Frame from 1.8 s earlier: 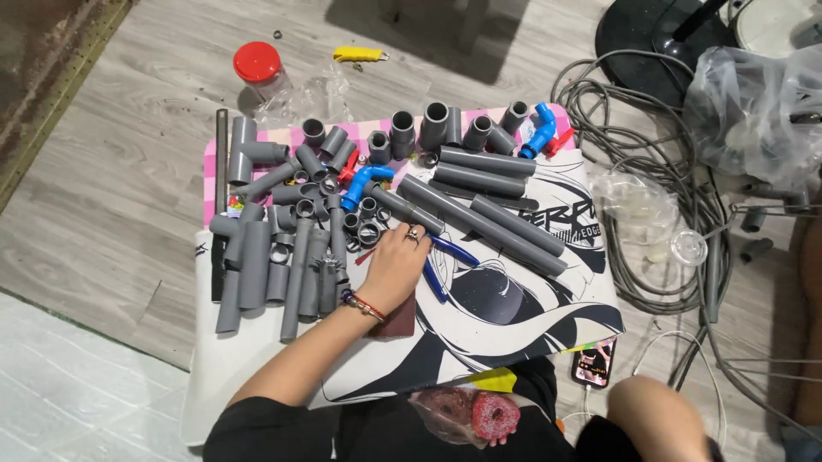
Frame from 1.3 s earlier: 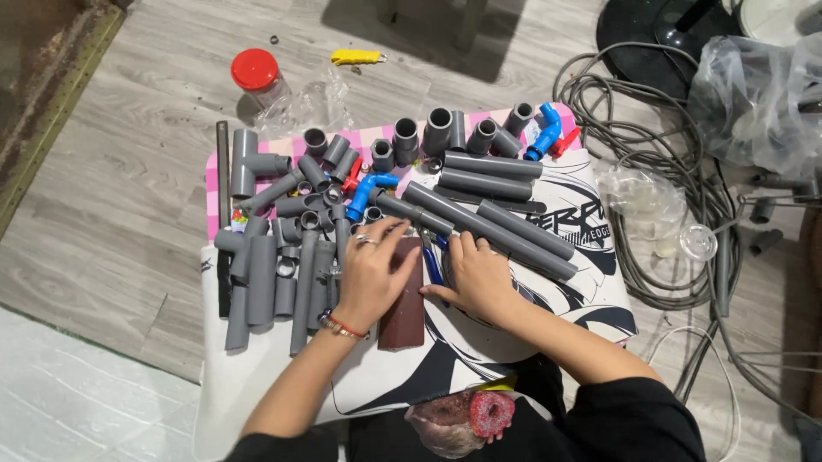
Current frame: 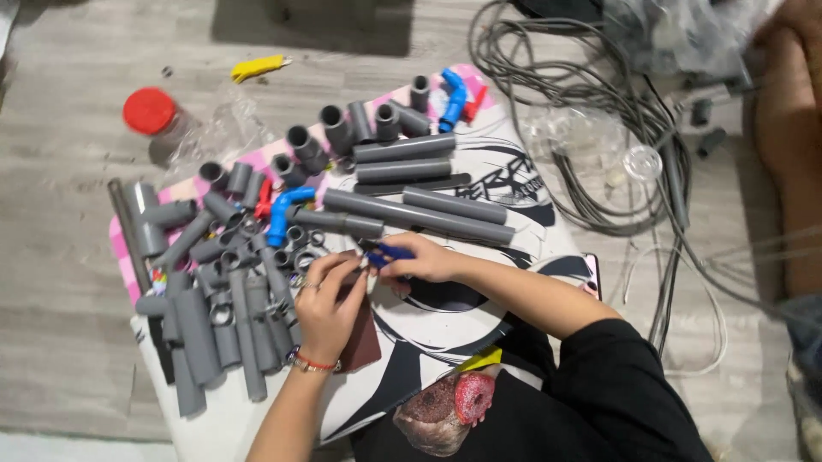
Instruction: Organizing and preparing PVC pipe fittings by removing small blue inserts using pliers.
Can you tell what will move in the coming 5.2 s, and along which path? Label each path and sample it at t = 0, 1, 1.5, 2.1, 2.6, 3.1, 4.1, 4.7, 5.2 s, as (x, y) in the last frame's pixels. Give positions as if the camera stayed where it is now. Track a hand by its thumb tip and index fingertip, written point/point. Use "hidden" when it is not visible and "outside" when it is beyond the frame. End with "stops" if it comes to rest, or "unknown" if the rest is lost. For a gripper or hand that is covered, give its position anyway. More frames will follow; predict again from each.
blue-handled cutting pliers: (381, 253) (390, 234) (380, 261) (396, 262) (381, 281) (388, 242) (401, 229) (381, 262) (380, 262)
small grey PVC ring: (361, 261) (342, 250) (363, 267) (380, 251) (327, 258) (325, 256) (331, 249) (344, 258) (344, 260)
left hand: (365, 270)/(362, 262) (340, 255)/(337, 234) (357, 273)/(355, 254) (366, 271)/(363, 253) (330, 262)/(322, 244) (330, 260)/(321, 242) (332, 262)/(324, 246) (355, 268)/(341, 248) (354, 271)/(340, 255)
right hand: (380, 270)/(382, 274) (403, 248)/(372, 233) (376, 270)/(379, 241) (378, 300)/(370, 238) (373, 303)/(355, 269) (377, 270)/(366, 246) (382, 264)/(377, 238) (373, 286)/(375, 253) (374, 282)/(376, 250)

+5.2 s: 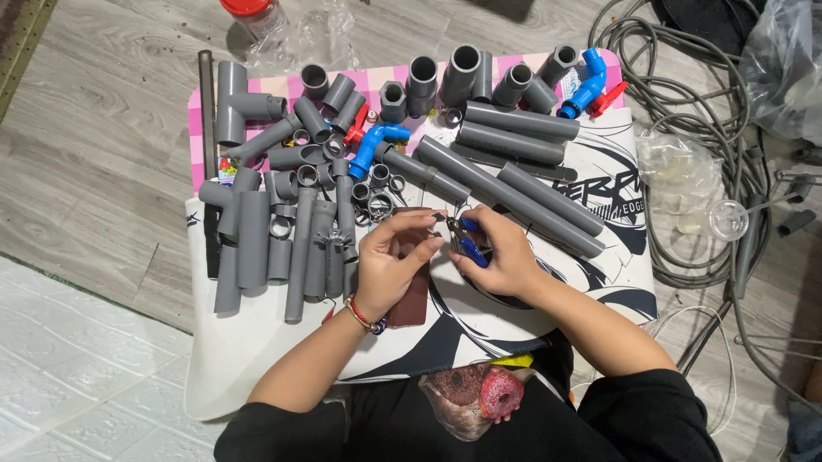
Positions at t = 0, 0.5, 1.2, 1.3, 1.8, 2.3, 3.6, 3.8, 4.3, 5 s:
small grey PVC ring: (438, 226) (436, 226) (436, 228) (436, 229) (434, 234) (423, 226) (419, 225) stops
left hand: (444, 241)/(436, 219) (443, 237)/(434, 217) (440, 233)/(434, 228) (441, 234)/(435, 230) (442, 236)/(438, 236) (428, 234)/(429, 237) (397, 216)/(407, 225) (400, 217)/(408, 225) (407, 223)/(409, 224) (414, 226)/(408, 227)
right hand: (451, 256)/(460, 223) (450, 254)/(456, 224) (450, 244)/(444, 211) (453, 242)/(445, 210) (456, 245)/(454, 225) (454, 245)/(448, 237) (450, 249)/(451, 209) stops

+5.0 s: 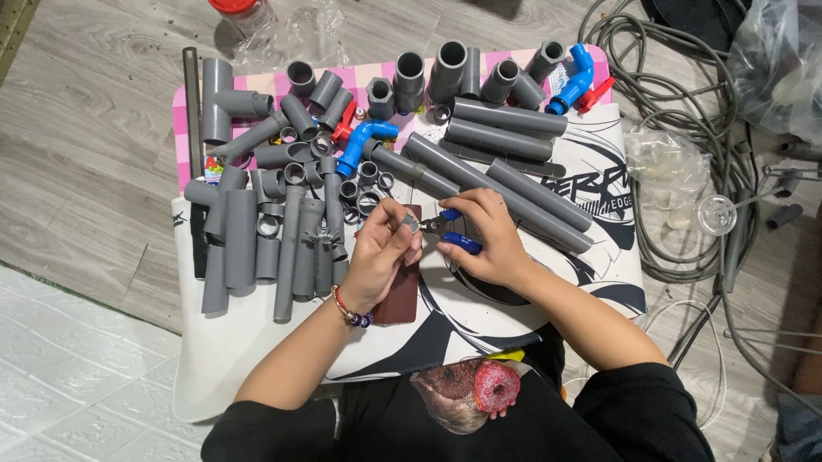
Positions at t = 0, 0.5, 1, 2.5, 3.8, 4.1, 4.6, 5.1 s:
small grey PVC ring: (411, 223) (406, 217) (403, 217) (408, 213) (405, 209) (403, 210) (408, 206) (414, 209)
left hand: (410, 222)/(403, 223) (407, 217)/(403, 221) (406, 212)/(402, 202) (415, 216)/(409, 213) (395, 202)/(403, 215) (392, 201)/(401, 218) (402, 207)/(417, 217) (409, 211)/(410, 204)
right hand: (436, 245)/(441, 202) (435, 242)/(441, 216) (437, 240)/(443, 219) (438, 244)/(441, 220) (436, 243)/(442, 219) (438, 240)/(442, 216) (453, 227)/(442, 234) (454, 229)/(440, 239)

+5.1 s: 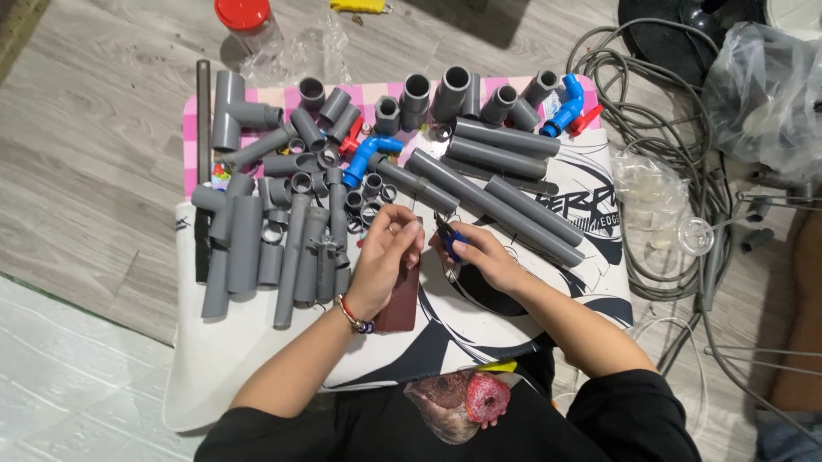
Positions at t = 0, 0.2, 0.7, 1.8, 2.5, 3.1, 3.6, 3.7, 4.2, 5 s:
left hand: (411, 223)/(412, 217) (417, 227)/(414, 216) (418, 224)/(425, 203) (417, 222)/(426, 208) (417, 221)/(427, 209) (415, 220)/(425, 207) (420, 221)/(422, 213) (421, 221)/(421, 216) (414, 218)/(424, 203) (417, 221)/(428, 210)
right hand: (453, 241)/(438, 251) (454, 246)/(437, 253) (452, 252)/(433, 253) (450, 250)/(433, 255) (450, 250)/(433, 255) (447, 249)/(436, 258) (439, 245)/(450, 265) (440, 243)/(450, 266) (452, 245)/(438, 259) (445, 252)/(432, 263)

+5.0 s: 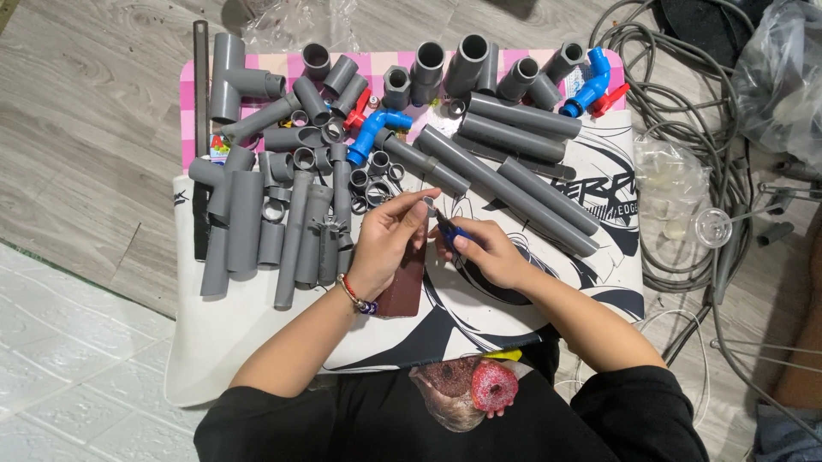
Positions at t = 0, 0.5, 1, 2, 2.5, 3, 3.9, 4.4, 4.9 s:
blue-handled cutting pliers: (448, 230) (453, 228) (453, 226) (637, 283) (696, 302) (653, 301) (632, 330) hidden hidden
small grey PVC ring: (428, 203) (430, 207) (428, 202) (130, 213) (158, 210) (187, 209) (196, 206) (191, 198) (173, 205)
left hand: (425, 203)/(437, 191) (425, 201)/(434, 193) (420, 197)/(428, 191) (123, 214)/(134, 204) (152, 208)/(165, 201) (179, 203)/(189, 200) (188, 202)/(198, 197) (182, 195)/(193, 190) (163, 198)/(165, 190)
right hand: (453, 237)/(438, 247) (451, 232)/(448, 254) (448, 224)/(449, 252) (614, 317)/(624, 313) (686, 295)/(682, 289) (640, 298)/(646, 298) (617, 325)/(630, 325) (537, 437)/(534, 443) unknown

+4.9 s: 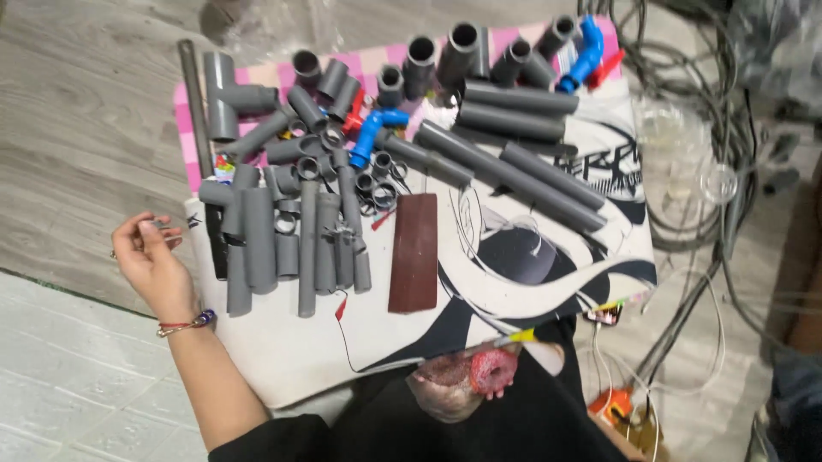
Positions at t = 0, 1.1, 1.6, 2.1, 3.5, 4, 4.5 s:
blue-handled cutting pliers: hidden (476, 221) (452, 228) stops
small grey PVC ring: (157, 226) (421, 199) (428, 202) stops
left hand: (144, 221)/(145, 212) (422, 204)/(429, 189) (433, 205)/(432, 187) stops

